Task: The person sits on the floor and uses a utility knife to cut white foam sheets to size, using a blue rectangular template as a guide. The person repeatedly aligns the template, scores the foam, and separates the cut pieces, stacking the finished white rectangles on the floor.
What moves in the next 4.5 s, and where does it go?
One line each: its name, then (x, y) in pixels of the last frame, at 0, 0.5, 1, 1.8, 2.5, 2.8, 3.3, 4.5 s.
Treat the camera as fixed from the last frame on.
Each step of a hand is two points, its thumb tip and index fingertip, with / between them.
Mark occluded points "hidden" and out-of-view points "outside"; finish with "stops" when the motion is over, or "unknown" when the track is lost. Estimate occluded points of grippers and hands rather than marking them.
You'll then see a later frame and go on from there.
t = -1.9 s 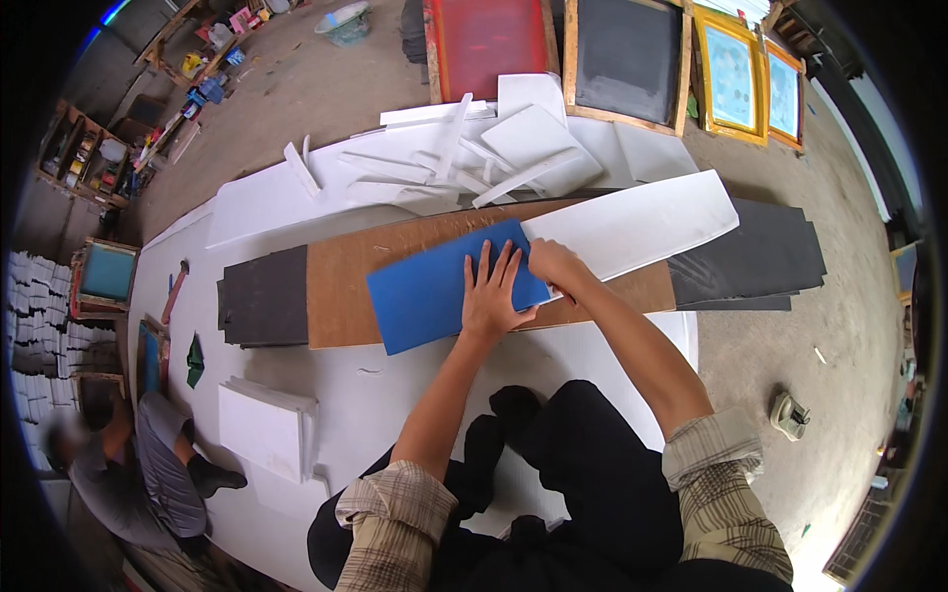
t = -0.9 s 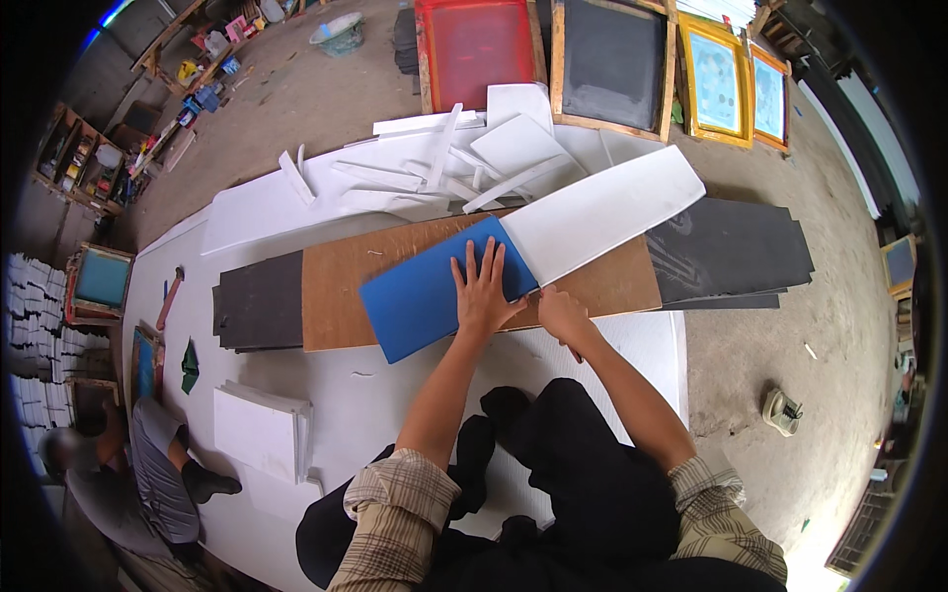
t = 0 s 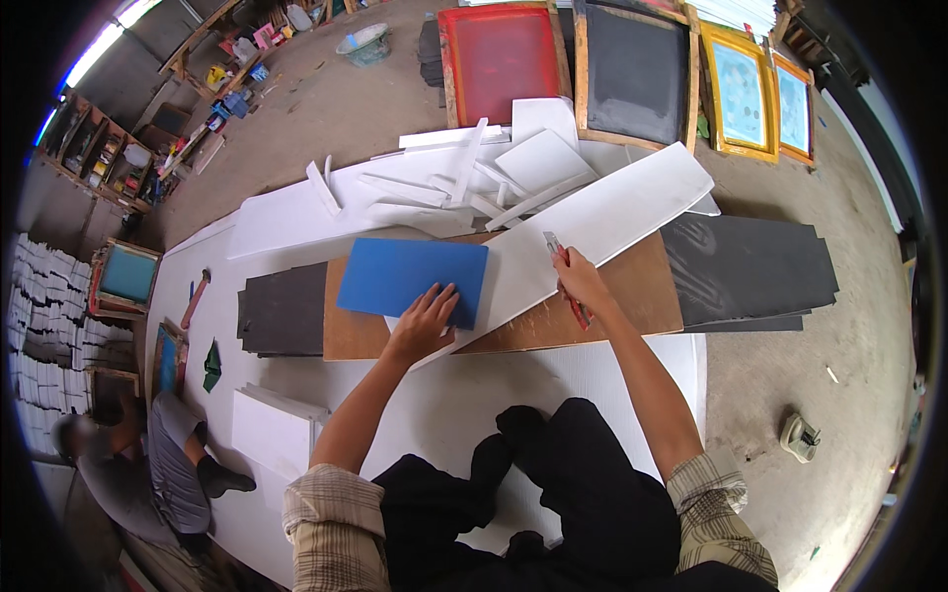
blue rectangular template: (413, 281) (413, 284) (411, 306) (346, 262) (364, 265) (362, 269) (359, 274) (316, 309)
red utility knife: (569, 284) (576, 282) (563, 268) (560, 207) (577, 253) (585, 298) (578, 294) (535, 205)
long white foam sheet: (563, 241) (566, 247) (572, 260) (589, 212) (560, 246) (567, 246) (566, 249) (576, 236)
left hand: (459, 326)/(457, 292) (528, 266)/(499, 233) (530, 279)/(506, 252) (496, 249)/(484, 228) (521, 280)/(516, 262) (523, 278)/(516, 260) (523, 276)/(516, 260) (494, 272)/(479, 257)
right hand: (555, 258)/(561, 268) (570, 279)/(569, 267) (562, 275)/(560, 265) (559, 213)/(559, 200) (575, 244)/(572, 240) (582, 305)/(582, 275) (586, 318)/(585, 292) (544, 229)/(552, 226)

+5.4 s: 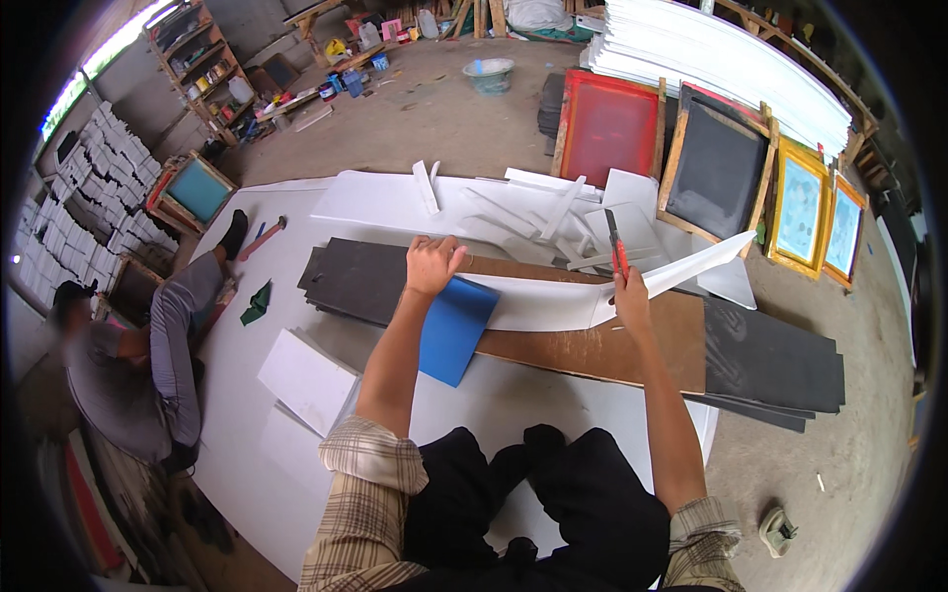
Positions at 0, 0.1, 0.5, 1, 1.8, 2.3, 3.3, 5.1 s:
red utility knife: (618, 252) (625, 251) (624, 254) (632, 313) (620, 329) (617, 329) (607, 335) (623, 387)
long white foam sheet: (595, 302) (601, 303) (604, 302) (620, 297) (621, 297) (623, 297) (633, 300) (677, 313)
left hand: (468, 249)/(456, 250) (480, 253)/(468, 252) (586, 286)/(579, 273) (593, 298)/(596, 285) (598, 297)/(592, 287) (597, 297)/(593, 286) (600, 314)/(595, 295) (462, 164)/(443, 150)
right hand: (618, 274)/(621, 276) (621, 275)/(624, 277) (621, 275)/(625, 279) (634, 338)/(642, 338) (620, 354)/(629, 359) (617, 355)/(625, 357) (605, 346)/(610, 346) (623, 387)/(627, 399)

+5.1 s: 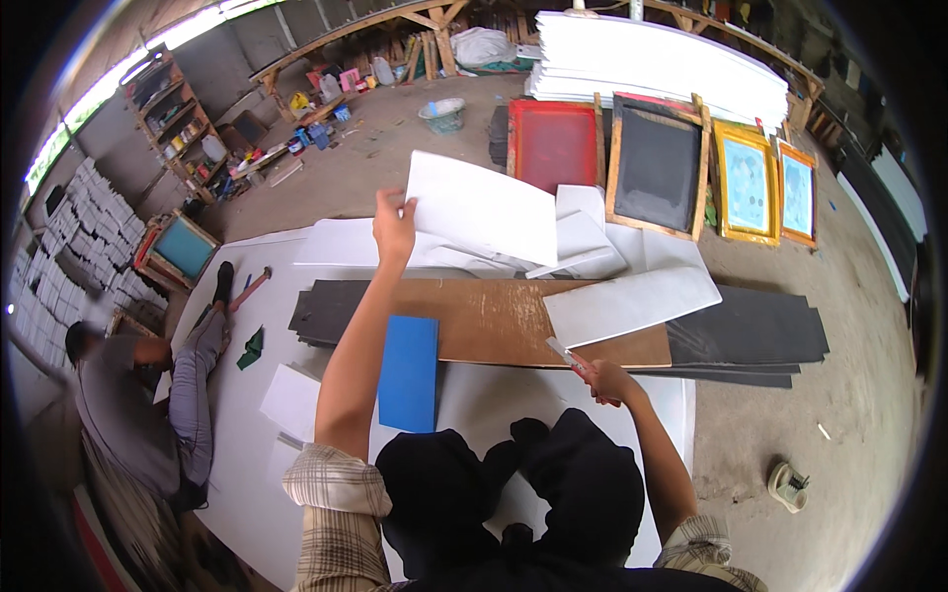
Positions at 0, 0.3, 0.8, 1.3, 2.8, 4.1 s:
blue rectangular template: (409, 373) (409, 373) (409, 373) (409, 373) (400, 373) (487, 338)
red utility knife: (579, 367) (543, 319) (497, 335) (497, 335) (497, 335) (577, 310)
cut white foam rectangle: (483, 212) (440, 275) (386, 333) (307, 409) stops
left hand: (413, 200)/(396, 190) (387, 315)/(385, 309) (410, 384)/(386, 376) (326, 476)/(314, 472) (415, 400)/(376, 392) (485, 312)/(490, 302)
right hand: (583, 370)/(589, 381) (551, 332)/(554, 332) (470, 338)/(477, 316) (354, 424)/(345, 401) (538, 347)/(537, 341) (591, 332)/(594, 300)

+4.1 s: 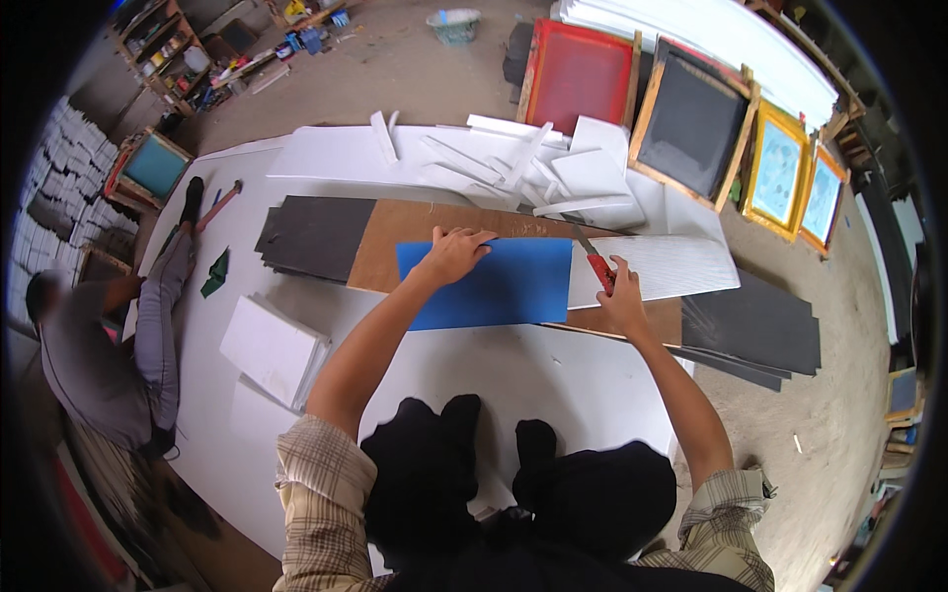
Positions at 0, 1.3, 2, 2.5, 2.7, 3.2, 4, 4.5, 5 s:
strapped bundle of white foam: hidden hidden (488, 574) (488, 574) (488, 574) (488, 574) (489, 558) (481, 521) (481, 521)
left hand: (487, 250)/(494, 238) (248, 343)/(261, 336) (222, 464)/(234, 462) (231, 555)/(244, 551) (240, 575)/(248, 567) (327, 562)/(328, 551) (397, 536)/(397, 509) (380, 548)/(389, 516) outside/(315, 569)
right hand: (606, 292)/(616, 255) (719, 382)/(714, 375) outside outside outside outside (476, 591)/outside (490, 580)/(519, 578) outside

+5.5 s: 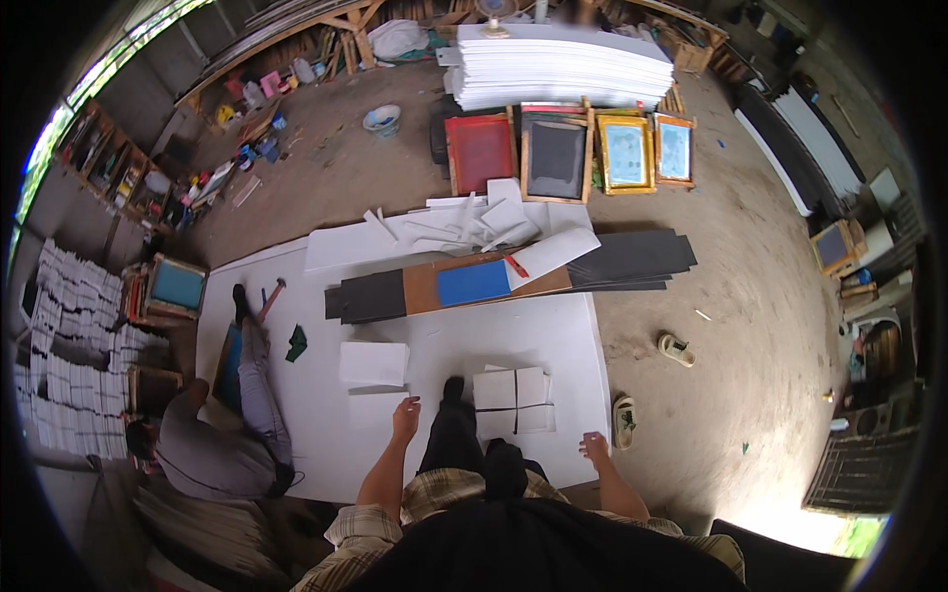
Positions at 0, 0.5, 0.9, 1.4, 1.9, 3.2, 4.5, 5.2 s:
blue rectangular template: (472, 283) (472, 283) (472, 283) (472, 283) (472, 283) (476, 284) (482, 287) (453, 273)
red utility knife: (515, 266) (515, 266) (515, 266) (515, 266) (515, 266) (533, 302) (515, 314) (515, 314)
left hand: (416, 406)/(416, 397) (437, 353)/(438, 351) (453, 306)/(454, 305) (443, 320)/(442, 318) (456, 307)/(452, 302) (474, 308)/(459, 291) (466, 293)/(440, 291) (410, 272)/(406, 274)
right hand: (582, 435)/(582, 434) (555, 348)/(554, 346) (582, 294)/(579, 294) (543, 278)/(541, 278) (532, 277)/(533, 272) (540, 311)/(537, 298) (523, 282)/(503, 254) (516, 257)/(512, 250)

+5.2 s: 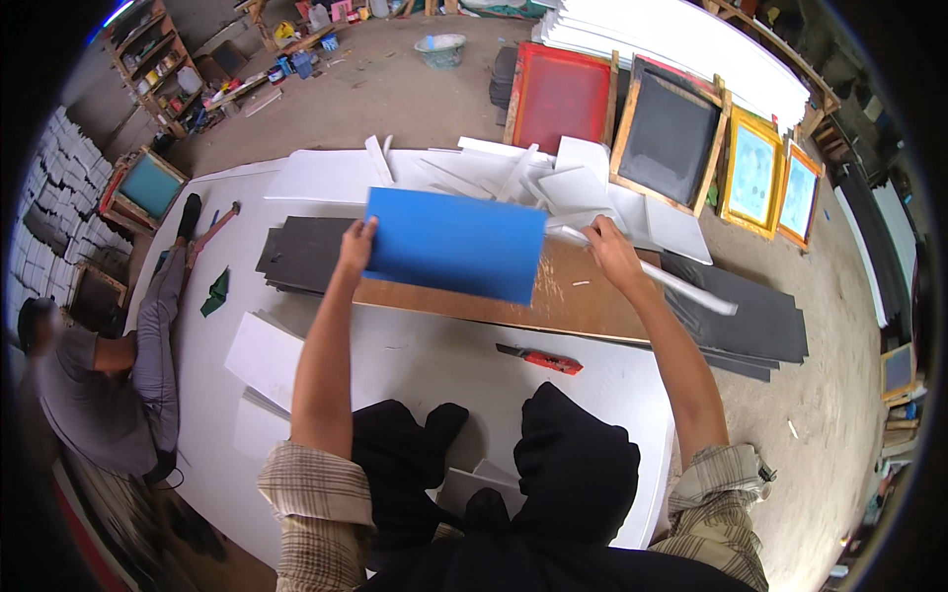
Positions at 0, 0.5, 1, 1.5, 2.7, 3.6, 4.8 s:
blue rectangular template: (453, 244) (415, 242) (526, 298) (546, 295) (546, 295) (546, 297) (499, 278)
long white foam sheet: (646, 268) (582, 288) (627, 284) (627, 284) (628, 282) (630, 284) (604, 274)
left hand: (370, 217)/(368, 223) (341, 238)/(340, 247) (460, 288)/(456, 293) (483, 297)/(474, 285) (480, 300)/(475, 286) (477, 301)/(475, 287) (430, 288)/(419, 282)
right hand: (585, 251)/(582, 235) (517, 312)/(505, 303) (597, 293)/(605, 282) (611, 297)/(623, 284) (614, 298)/(621, 286) (615, 301)/(620, 287) (557, 285)/(568, 275)

